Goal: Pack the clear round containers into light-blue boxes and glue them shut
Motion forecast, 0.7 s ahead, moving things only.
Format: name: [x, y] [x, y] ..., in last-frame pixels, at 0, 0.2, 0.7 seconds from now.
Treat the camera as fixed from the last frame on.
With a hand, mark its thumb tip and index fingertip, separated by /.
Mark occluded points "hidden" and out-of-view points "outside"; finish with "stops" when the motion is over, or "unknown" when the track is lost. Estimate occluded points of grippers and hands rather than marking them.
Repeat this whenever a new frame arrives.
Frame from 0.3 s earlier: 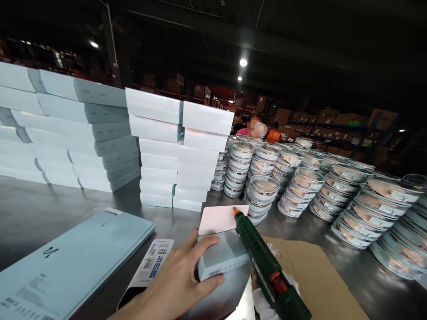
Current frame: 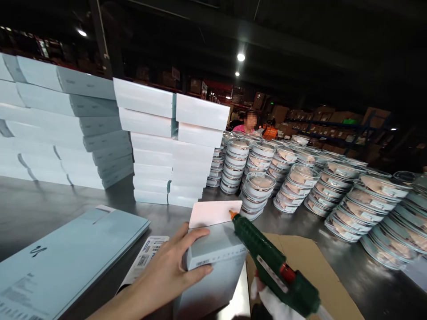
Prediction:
green hot glue gun: [274, 265] [287, 256] [289, 271]
left hand: [201, 262]/[206, 233] [189, 268]/[201, 236] [187, 273]/[198, 242]
right hand: [267, 279]/[258, 280] [282, 265]/[272, 270] [246, 264]/[259, 217]

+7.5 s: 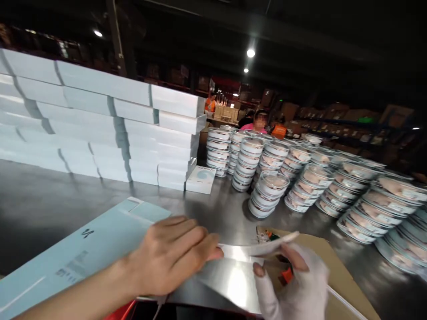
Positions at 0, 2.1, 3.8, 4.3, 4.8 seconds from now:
green hot glue gun: [277, 244] [326, 267] hidden hidden [297, 261]
light-blue box: [237, 256] [243, 297] [231, 290] [233, 290] [234, 301]
left hand: [215, 244]/[212, 240] [225, 312]/[231, 279] outside/[233, 278] [216, 313]/[219, 274] outside/[214, 284]

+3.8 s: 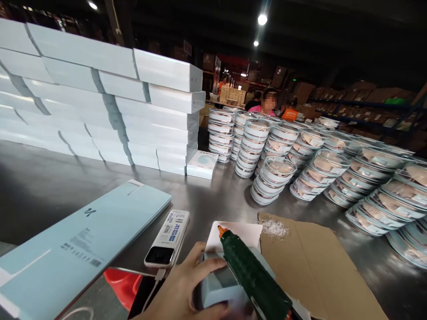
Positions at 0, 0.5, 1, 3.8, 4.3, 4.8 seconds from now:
light-blue box: [227, 276] [228, 275] [230, 285] [247, 256] [242, 242] [239, 245]
clear round container: [279, 168] [279, 168] [279, 168] [272, 227] hidden hidden
left hand: [219, 307]/[229, 264] [210, 296]/[215, 259] [198, 314]/[210, 268] [222, 267]/[229, 225] [215, 235]/[223, 219] [217, 255]/[231, 228]

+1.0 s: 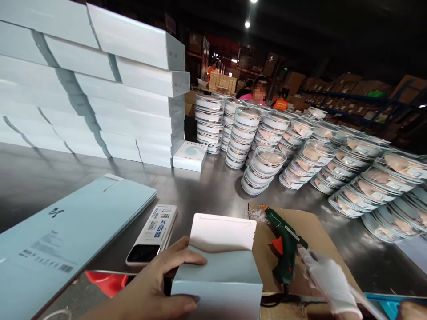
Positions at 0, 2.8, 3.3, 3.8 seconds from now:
light-blue box: [219, 276] [236, 247] [231, 234] [227, 237]
clear round container: [270, 158] [260, 219] hidden hidden
left hand: [185, 308]/[198, 260] [210, 261]/[218, 217] [201, 230]/[211, 212] [205, 248]/[220, 220]
right hand: [289, 242]/[295, 251] [299, 193]/[285, 190] [254, 234]/[261, 209] unknown

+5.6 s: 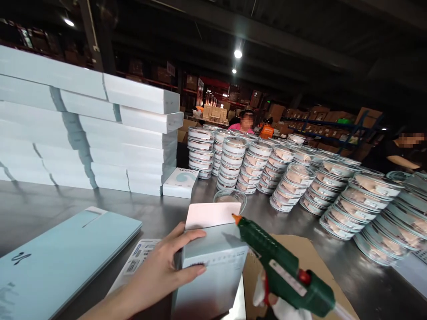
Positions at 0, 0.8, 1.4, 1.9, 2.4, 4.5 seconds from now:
light-blue box: [212, 262] [205, 267] [205, 264] [222, 179] [181, 168] [180, 172]
light-blue box: hidden hidden hidden outside [8, 282] [208, 252]
left hand: [198, 262]/[205, 234] [184, 281]/[187, 245] [186, 275]/[195, 259] [128, 210]/[129, 193] [21, 231]/[1, 245] [186, 262]/[194, 232]
right hand: [274, 287]/[263, 276] [231, 285]/[244, 228] [225, 281]/[229, 250] [211, 206]/[219, 192] [175, 178]/[180, 169] unknown

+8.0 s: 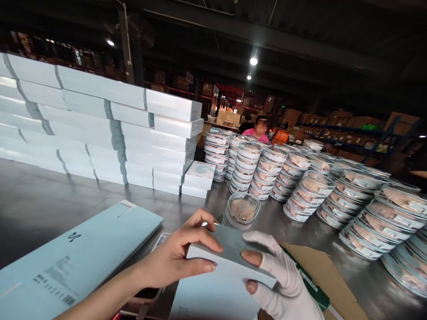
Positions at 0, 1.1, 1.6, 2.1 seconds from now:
light-blue box: [220, 280] [217, 251] [240, 266] [235, 283]
clear round container: [243, 209] hidden hidden [248, 250]
left hand: [212, 263]/[217, 254] [197, 210]/[211, 228] [219, 248]/[230, 245] [211, 278]/[223, 237]

